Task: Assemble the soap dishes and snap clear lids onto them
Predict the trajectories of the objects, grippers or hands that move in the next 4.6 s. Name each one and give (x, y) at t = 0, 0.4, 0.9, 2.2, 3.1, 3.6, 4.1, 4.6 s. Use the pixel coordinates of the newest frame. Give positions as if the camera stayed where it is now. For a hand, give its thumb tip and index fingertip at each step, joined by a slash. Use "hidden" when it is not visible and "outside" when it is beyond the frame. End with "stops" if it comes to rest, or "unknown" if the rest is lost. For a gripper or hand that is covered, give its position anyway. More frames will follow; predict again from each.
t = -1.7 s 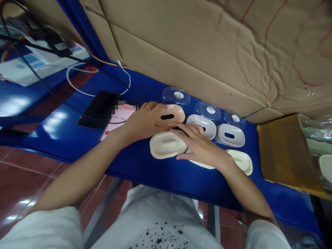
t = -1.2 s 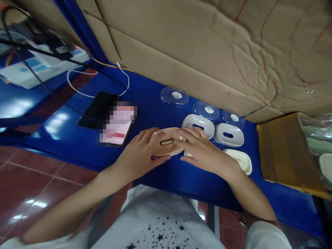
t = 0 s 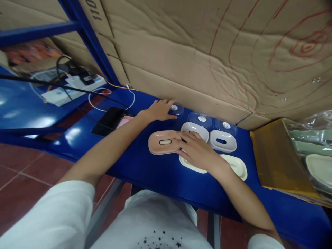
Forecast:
peach slotted soap dish: (165, 142) (165, 142) (165, 144) (163, 143) (169, 129) (165, 126) stops
cream soap dish base: (193, 162) (193, 162) (193, 162) (193, 162) (193, 162) (196, 155) (192, 154) (193, 166)
clear lid with sticker: (173, 109) (174, 112) (165, 141) (163, 142) (169, 128) (165, 125) stops
left hand: (176, 117)/(176, 100) (175, 120)/(175, 105) (165, 152)/(164, 134) (165, 155)/(167, 135) (172, 140)/(176, 126) (186, 171)/(194, 155) (184, 166)/(188, 153) (182, 178)/(187, 166)
right hand: (178, 149)/(171, 142) (180, 147)/(173, 140) (179, 153)/(168, 140) (177, 149)/(164, 139) (195, 143)/(191, 130) (197, 141)/(196, 125) (197, 143)/(196, 126) (197, 146)/(196, 129)

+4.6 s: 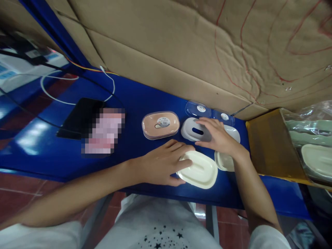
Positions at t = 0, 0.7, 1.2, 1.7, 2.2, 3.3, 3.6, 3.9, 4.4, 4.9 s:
grey slotted soap dish: (196, 130) (204, 131) (198, 141) (190, 146) (189, 145) (192, 147) (192, 146) (194, 143) (193, 138) (195, 144)
cream soap dish base: (197, 169) (191, 153) (189, 151) hidden hidden hidden hidden hidden hidden hidden
left hand: (182, 178)/(187, 165) (180, 163)/(184, 149) (178, 158)/(185, 141) (179, 157)/(185, 145) (179, 156)/(187, 144) (180, 157)/(186, 144) (180, 155)/(185, 144) (184, 152)/(186, 144) (182, 147)/(184, 140) (185, 155)/(193, 152)
right hand: (196, 142)/(194, 123) (204, 143)/(203, 120) (198, 154)/(194, 133) (190, 159)/(186, 135) (190, 158)/(186, 136) (194, 160)/(189, 144) (195, 158)/(189, 145) (196, 157)/(192, 142) (202, 149)/(201, 131) (204, 145)/(200, 135)

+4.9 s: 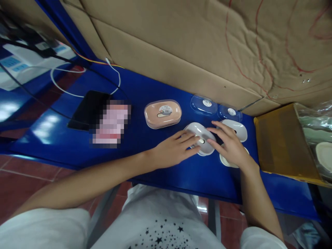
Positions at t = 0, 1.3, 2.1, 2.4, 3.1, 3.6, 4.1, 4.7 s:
grey slotted soap dish: (200, 139) (192, 123) stops
cream soap dish base: (233, 156) (233, 156) (233, 156) (233, 156) (233, 156) (233, 156) (233, 156) (227, 151)
left hand: (189, 150)/(198, 147) (189, 149)/(191, 142) (188, 148)/(192, 141) (188, 148)/(191, 142) (187, 148)/(191, 141) (188, 149)/(192, 143) (191, 156)/(195, 151) (208, 174)/(215, 162)
right hand: (209, 140)/(205, 130) (212, 139)/(208, 133) (210, 138)/(208, 127) (209, 139)/(206, 132) (231, 133)/(228, 125) (232, 141)/(237, 125) (227, 140)/(233, 124) (228, 138)/(235, 120)

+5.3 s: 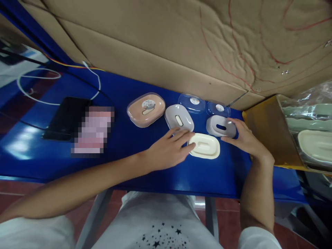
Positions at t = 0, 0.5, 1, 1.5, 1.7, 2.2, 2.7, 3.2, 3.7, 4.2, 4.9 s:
grey slotted soap dish: (179, 120) (184, 122) (185, 122) (186, 122) (185, 123) (185, 125) stops
cream soap dish base: (204, 146) (203, 154) stops
clear lid with sticker: (192, 103) (193, 103) (200, 103) (187, 122) (187, 122) (186, 124) stops
left hand: (187, 150)/(192, 145) (174, 140)/(179, 133) (176, 146)/(185, 136) (173, 135)/(181, 126) (173, 136)/(181, 121) (174, 136)/(179, 119) (174, 136)/(178, 115) stops
right hand: (221, 137)/(226, 119) (194, 113)/(195, 96) (198, 114)/(205, 95) (186, 136)/(189, 113) (187, 137)/(189, 115) (187, 139)/(188, 116) (186, 140)/(189, 118) (185, 138)/(190, 119) (184, 141)/(186, 120) (184, 142)/(186, 119) (186, 142)/(187, 117)

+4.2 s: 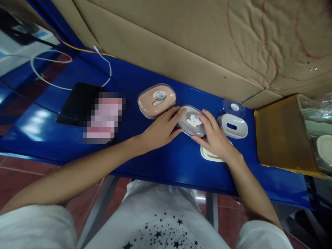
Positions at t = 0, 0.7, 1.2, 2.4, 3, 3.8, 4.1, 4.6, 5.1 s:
grey slotted soap dish: (192, 122) (191, 121) (191, 121) (193, 120) (194, 111) stops
grey slotted soap dish: (233, 126) (233, 126) (233, 126) (233, 126) (232, 126) (231, 126) (226, 125) (219, 133) (197, 138)
cream soap dish base: (214, 151) (214, 151) (214, 151) (214, 151) (219, 148) (204, 155) (201, 153) (197, 141) hidden
clear lid with sticker: (192, 120) (192, 119) (192, 119) (194, 119) (195, 109) stops
left hand: (183, 130)/(188, 110) (181, 128)/(187, 110) (181, 127)/(187, 109) (180, 128)/(187, 111) (188, 168)/(203, 156) (188, 176)/(205, 153) (188, 167)/(193, 151) (186, 150)/(193, 132) (184, 151)/(195, 130)
right hand: (193, 137)/(196, 114) (194, 137)/(198, 111) (192, 137)/(197, 111) (196, 140)/(199, 112) (226, 135)/(222, 122) (225, 139)/(224, 126) (229, 138)/(235, 118) (222, 146)/(226, 123) (202, 154)/(204, 125)

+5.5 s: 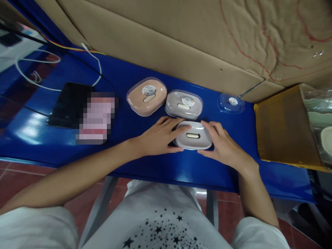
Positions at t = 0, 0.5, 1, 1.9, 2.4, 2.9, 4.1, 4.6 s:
grey slotted soap dish: (193, 136) (192, 133) (193, 133) (195, 133) (195, 133) (195, 134) (220, 123) (221, 116)
clear lid with sticker: (231, 104) (231, 104) (231, 104) (232, 104) (225, 119) (195, 132) (220, 121) (221, 114)
left hand: (180, 147)/(190, 128) (180, 145)/(189, 127) (180, 145)/(188, 128) (181, 144)/(188, 127) (181, 144)/(189, 123) (183, 144)/(193, 120) (175, 125)/(183, 111) (169, 118)/(173, 98)
right hand: (199, 150)/(200, 122) (198, 148)/(200, 119) (202, 144)/(202, 118) (218, 118)/(221, 104) (219, 128)/(225, 109) (195, 150)/(194, 122) (219, 133)/(221, 111) (214, 128)/(214, 108)

